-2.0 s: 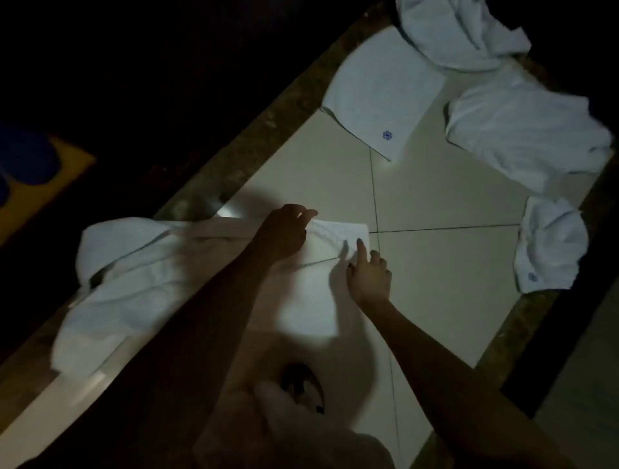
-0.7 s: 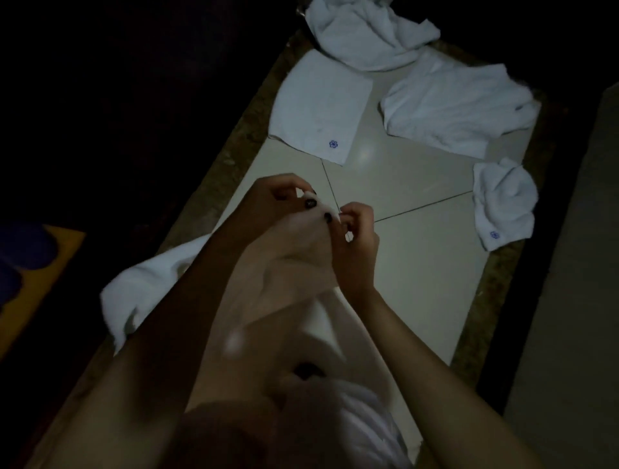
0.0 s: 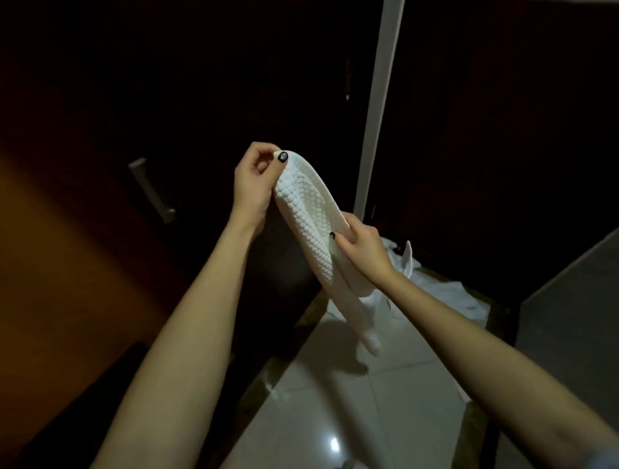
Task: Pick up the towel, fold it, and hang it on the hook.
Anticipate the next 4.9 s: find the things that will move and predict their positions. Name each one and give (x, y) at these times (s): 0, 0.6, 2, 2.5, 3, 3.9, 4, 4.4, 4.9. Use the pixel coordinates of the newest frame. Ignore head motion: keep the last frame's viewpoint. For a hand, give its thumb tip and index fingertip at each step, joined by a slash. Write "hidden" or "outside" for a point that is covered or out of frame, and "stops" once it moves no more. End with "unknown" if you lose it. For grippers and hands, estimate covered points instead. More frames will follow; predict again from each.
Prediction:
white textured towel: (324, 242) (303, 234) (234, 382) (202, 453) (218, 415) (192, 417) (185, 422) (149, 455) outside
left hand: (285, 159)/(282, 158) (137, 0)/outside (187, 243)/(115, 199) (108, 279)/(80, 276) (63, 254)/(41, 246) (86, 242)/(41, 215) (69, 250)/(23, 219) outside outside
right hand: (337, 232)/(333, 210) (375, 143)/(375, 148) (135, 152)/(155, 160) (108, 221)/(119, 225) (154, 287)/(116, 282) (139, 231)/(120, 229) (107, 237)/(91, 234) outside outside

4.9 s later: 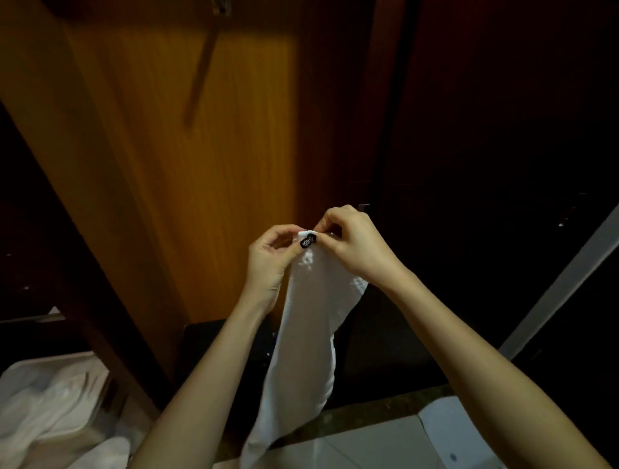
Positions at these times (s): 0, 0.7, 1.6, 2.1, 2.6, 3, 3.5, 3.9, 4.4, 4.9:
white textured towel: (305, 338) (312, 315) (334, 297) (348, 309) (377, 312) (375, 315) (379, 330) (379, 323) (365, 321) (363, 283)
left hand: (310, 240)/(304, 228) (284, 211)/(280, 203) (297, 200)/(297, 192) (307, 202)/(306, 200) (310, 204)/(305, 206) (350, 222)/(354, 218) (370, 212)/(371, 207) (383, 199)/(385, 191) (362, 203)/(350, 191) (342, 202)/(343, 185)
right hand: (312, 232)/(315, 235) (366, 282)/(376, 287) (406, 278)/(415, 276) (437, 258)/(442, 266) (451, 224)/(459, 220) (449, 259)/(437, 254) (402, 227)/(398, 220) (389, 209)/(392, 202) (398, 209)/(408, 213) (384, 170)/(399, 171)

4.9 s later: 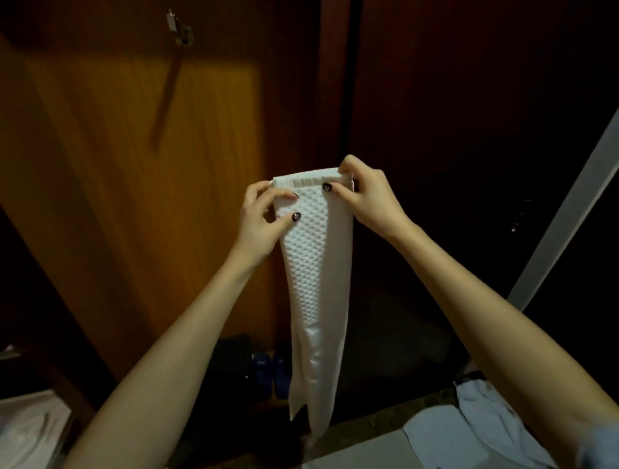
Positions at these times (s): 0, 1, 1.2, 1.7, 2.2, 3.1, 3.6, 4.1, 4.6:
white textured towel: (317, 290) (330, 254) (321, 246) (333, 284) (324, 317) (312, 241) (240, 191) (201, 104) (172, 8)
left hand: (295, 214)/(295, 198) (326, 137)/(326, 122) (306, 113)/(307, 95) (323, 232)/(299, 179) (308, 252)/(305, 229) (282, 162)/(281, 141) (175, 91)/(175, 66) (114, 42)/(90, 2) outside
right hand: (329, 183)/(343, 183) (348, 219)/(357, 175) (341, 203)/(336, 178) (344, 186)/(340, 165) (347, 225)/(341, 200) (333, 206)/(336, 168) (285, 211)/(263, 183) (249, 128)/(232, 98) outside

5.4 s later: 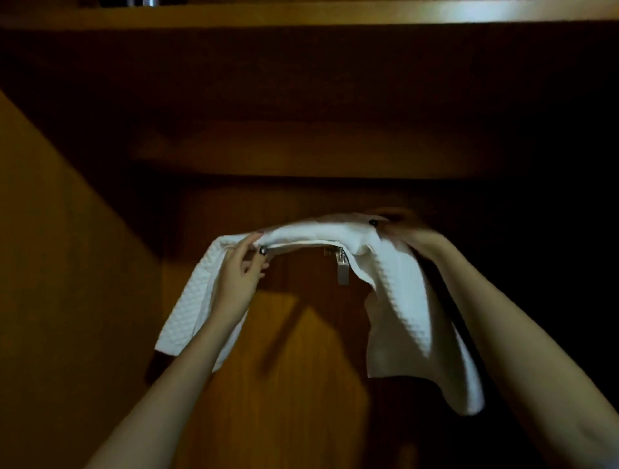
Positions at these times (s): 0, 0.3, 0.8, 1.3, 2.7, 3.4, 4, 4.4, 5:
white textured towel: (334, 235) (328, 287) (338, 325) (328, 326) (335, 337) (330, 365) stops
left hand: (260, 248)/(262, 230) (276, 274)/(271, 251) (335, 279)/(322, 243) (319, 272)/(320, 241) (328, 301)/(321, 267) outside unknown
right hand: (373, 227)/(367, 216) (370, 245)/(362, 235) (344, 292)/(361, 253) (332, 290)/(360, 254) (336, 315)/(352, 270) outside unknown

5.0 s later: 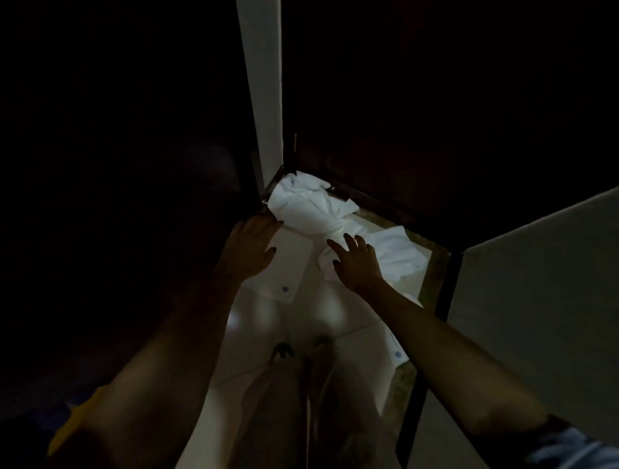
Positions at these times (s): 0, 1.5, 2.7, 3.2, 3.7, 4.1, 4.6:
small white washcloth with blue flower logo: (280, 266) (288, 235) hidden hidden hidden hidden hidden
left hand: (271, 252)/(279, 223) (273, 222)/(277, 220) unknown
right hand: (335, 260)/(331, 236) (313, 228)/(306, 220) unknown

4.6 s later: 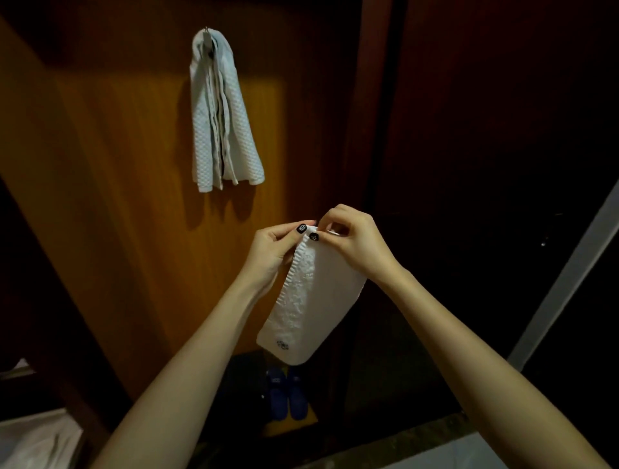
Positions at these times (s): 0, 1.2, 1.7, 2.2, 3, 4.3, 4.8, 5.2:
small white washcloth with blue flower logo: (311, 295) (297, 263) (304, 278) (324, 279) (318, 295) (298, 242) (274, 202) (261, 179)
left hand: (307, 228)/(315, 223) (264, 207)/(264, 202) (289, 239)/(287, 209) (294, 232)/(293, 206) (308, 231)/(315, 219) (288, 193)/(296, 189) (259, 178)/(247, 144) (231, 160)/(206, 135)
right hand: (313, 232)/(320, 234) (333, 204)/(338, 202) (349, 225)/(326, 218) (348, 232)/(340, 205) (330, 229)/(325, 216) (303, 224)/(304, 191) (287, 247)/(285, 201) (303, 221)/(323, 166)

